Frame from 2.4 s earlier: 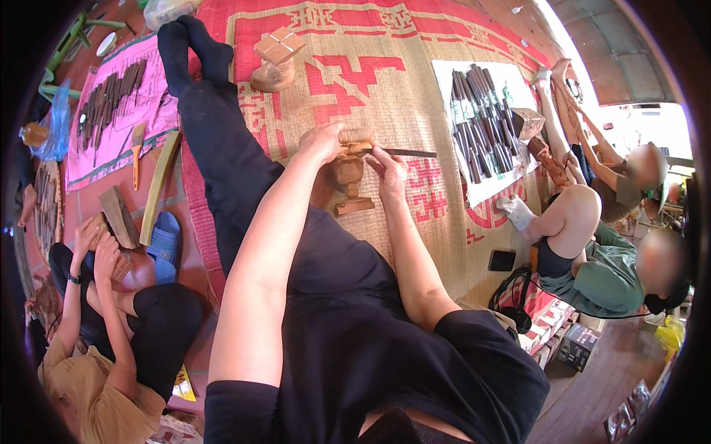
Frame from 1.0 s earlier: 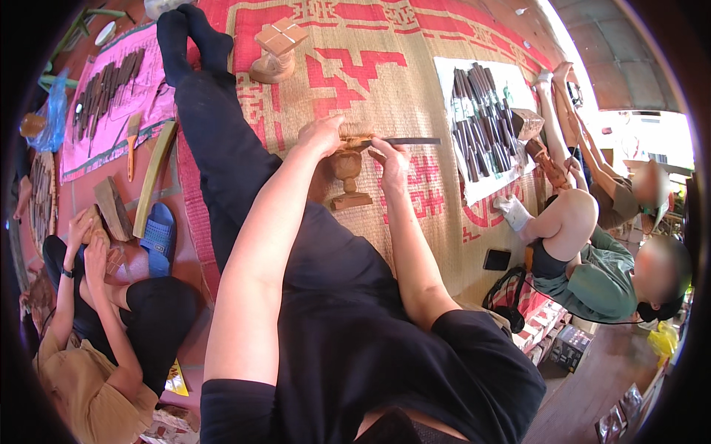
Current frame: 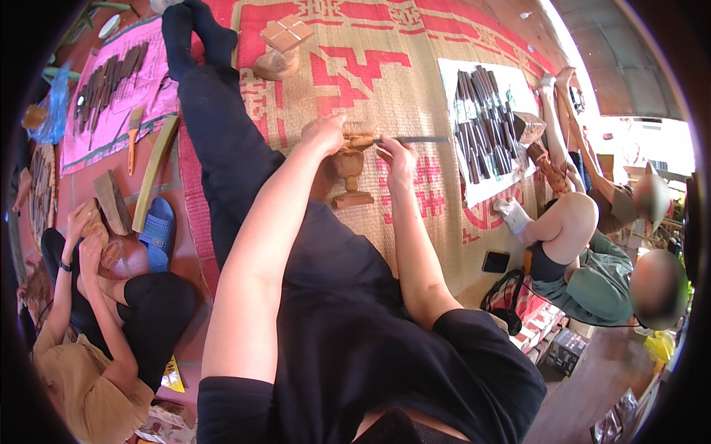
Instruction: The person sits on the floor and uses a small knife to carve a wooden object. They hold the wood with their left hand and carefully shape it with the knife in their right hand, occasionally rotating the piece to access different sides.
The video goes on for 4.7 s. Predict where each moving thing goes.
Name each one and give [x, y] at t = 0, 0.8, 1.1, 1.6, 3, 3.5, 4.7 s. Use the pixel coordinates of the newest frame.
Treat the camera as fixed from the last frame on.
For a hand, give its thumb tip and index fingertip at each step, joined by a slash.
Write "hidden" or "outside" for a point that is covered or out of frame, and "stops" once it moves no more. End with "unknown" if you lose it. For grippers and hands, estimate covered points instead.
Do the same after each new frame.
flat steel carving knife: [409, 140] [401, 128] [413, 133] [400, 128] [410, 128] [399, 126] [403, 134]

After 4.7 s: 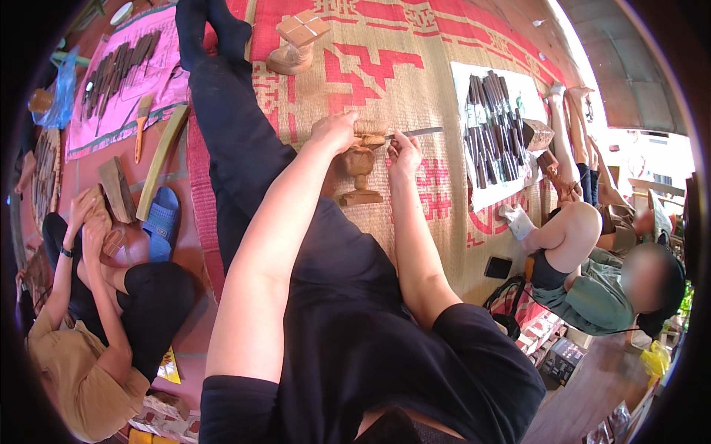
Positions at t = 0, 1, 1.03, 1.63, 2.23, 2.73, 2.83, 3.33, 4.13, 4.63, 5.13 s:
flat steel carving knife: [410, 133] [417, 136] [417, 137] [405, 130] [427, 134] [417, 133] [408, 130] [416, 142] [420, 146] [418, 132] [409, 133]
left hand: [339, 131]/[352, 114] [330, 136]/[336, 120] [329, 136]/[335, 121] [352, 139]/[339, 122] [337, 132]/[339, 120] stops
right hand: [396, 131]/[401, 136] [384, 137]/[392, 137] [384, 137]/[391, 137] [373, 135]/[380, 131] [397, 132]/[400, 132] [389, 133]/[394, 134] [377, 136]/[381, 134] [396, 137]/[400, 136] [397, 139]/[401, 139] [389, 131]/[393, 131] [384, 136]/[389, 136]

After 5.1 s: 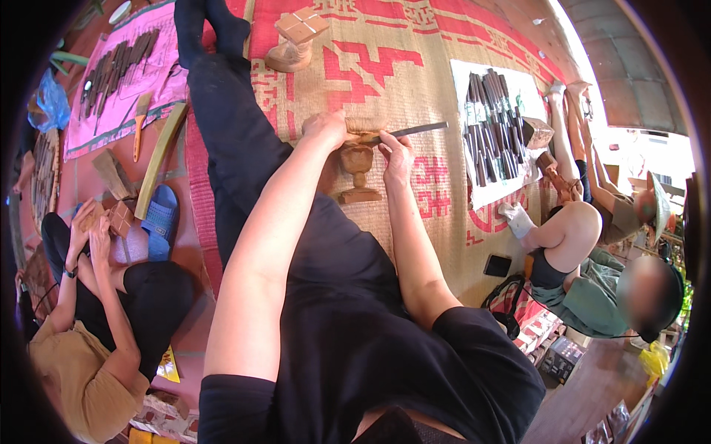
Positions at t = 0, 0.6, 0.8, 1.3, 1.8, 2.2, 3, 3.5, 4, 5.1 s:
carved wooden statuette: [358, 159] [356, 159] [356, 159] [356, 159] [360, 160] [362, 151] [364, 142] [367, 132] [368, 142] [348, 121]
flat steel carving knife: [410, 131] [423, 137] [414, 136] [409, 128] [426, 141] [420, 147] [425, 146] [420, 139] [410, 130] [404, 116]
right hand: [385, 134]/[390, 134] [398, 134]/[400, 136] [394, 134]/[399, 138] [384, 132]/[389, 136] [402, 137]/[409, 140] [400, 146]/[403, 149] [403, 145]/[407, 151] [400, 140]/[403, 143] [388, 141]/[395, 148] [380, 127]/[385, 134]

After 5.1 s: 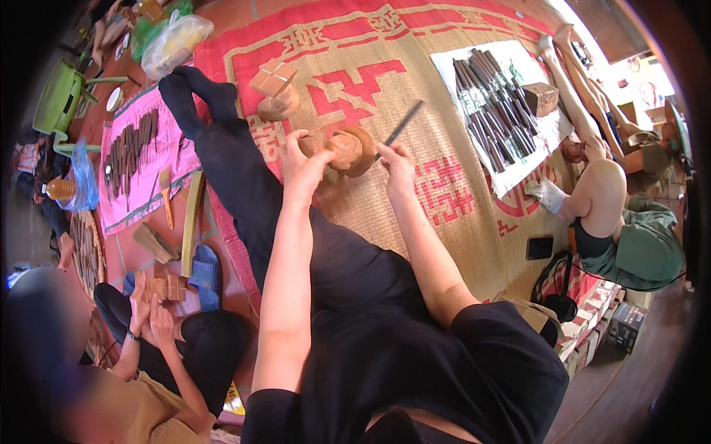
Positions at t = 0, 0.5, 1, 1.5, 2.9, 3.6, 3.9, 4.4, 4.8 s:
carved wooden statuette: [344, 151] [340, 146] [344, 149] [340, 156] [348, 156] [354, 158] [355, 160] [356, 162] [363, 163]
flat steel carving knife: [399, 129] [426, 153] [414, 152] [383, 132] [393, 130] [393, 129] [395, 131] [388, 132] [396, 133]
left hand: [331, 154]/[306, 133] [323, 127]/[303, 124] [326, 126]/[308, 129] [325, 136]/[312, 132] [332, 140]/[321, 134] [338, 143]/[327, 135] [342, 147]/[332, 139] [347, 150]/[336, 140] [351, 152]/[344, 141]
right hand: [380, 146]/[386, 152] [392, 151]/[397, 148] [385, 151]/[389, 150] [352, 135]/[352, 136] [365, 135]/[367, 126] [369, 134]/[368, 125] [370, 138]/[370, 129] [368, 139]/[366, 129] [373, 142]/[372, 136]

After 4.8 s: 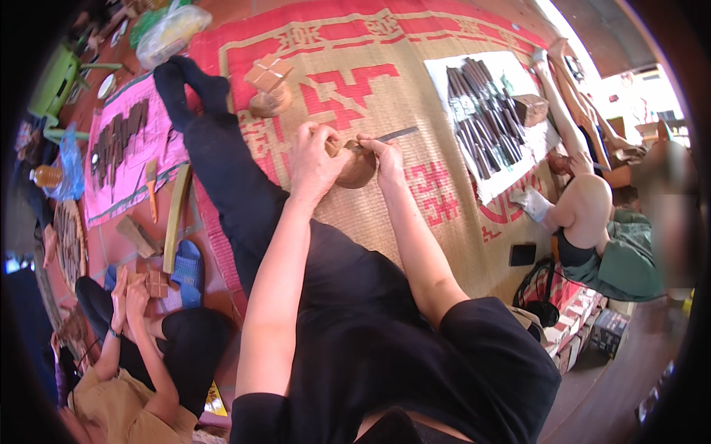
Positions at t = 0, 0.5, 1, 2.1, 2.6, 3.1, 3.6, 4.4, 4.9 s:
flat steel carving knife: [387, 137] [396, 140] [380, 141] [393, 145] [399, 150] [387, 142] [392, 148] [396, 147] [388, 149]
left hand: [342, 152]/[335, 141] [350, 158]/[344, 140] [354, 163]/[349, 138] [342, 149]/[337, 133] [337, 145]/[331, 130] [341, 140]/[327, 130] [344, 133]/[322, 128] [346, 132]/[324, 129] [342, 137]/[322, 133]

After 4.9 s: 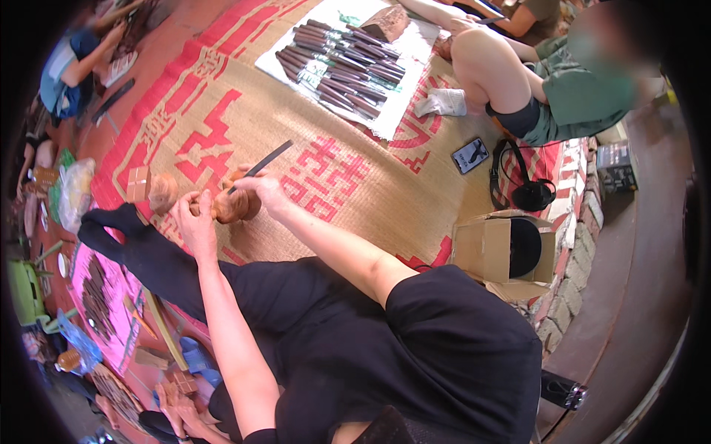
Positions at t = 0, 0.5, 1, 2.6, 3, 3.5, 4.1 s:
left hand: [208, 192]/[198, 198] [206, 195]/[197, 199] [207, 194]/[197, 198] [206, 195]/[195, 198] [215, 196]/[201, 195] [221, 202]/[192, 193] [229, 230]/[199, 201]
right hand: [240, 184]/[241, 169] [233, 189]/[232, 181] [238, 183]/[238, 179] [234, 178]/[238, 176] [236, 180]/[236, 175] [242, 184]/[241, 174] [236, 184]/[233, 172]

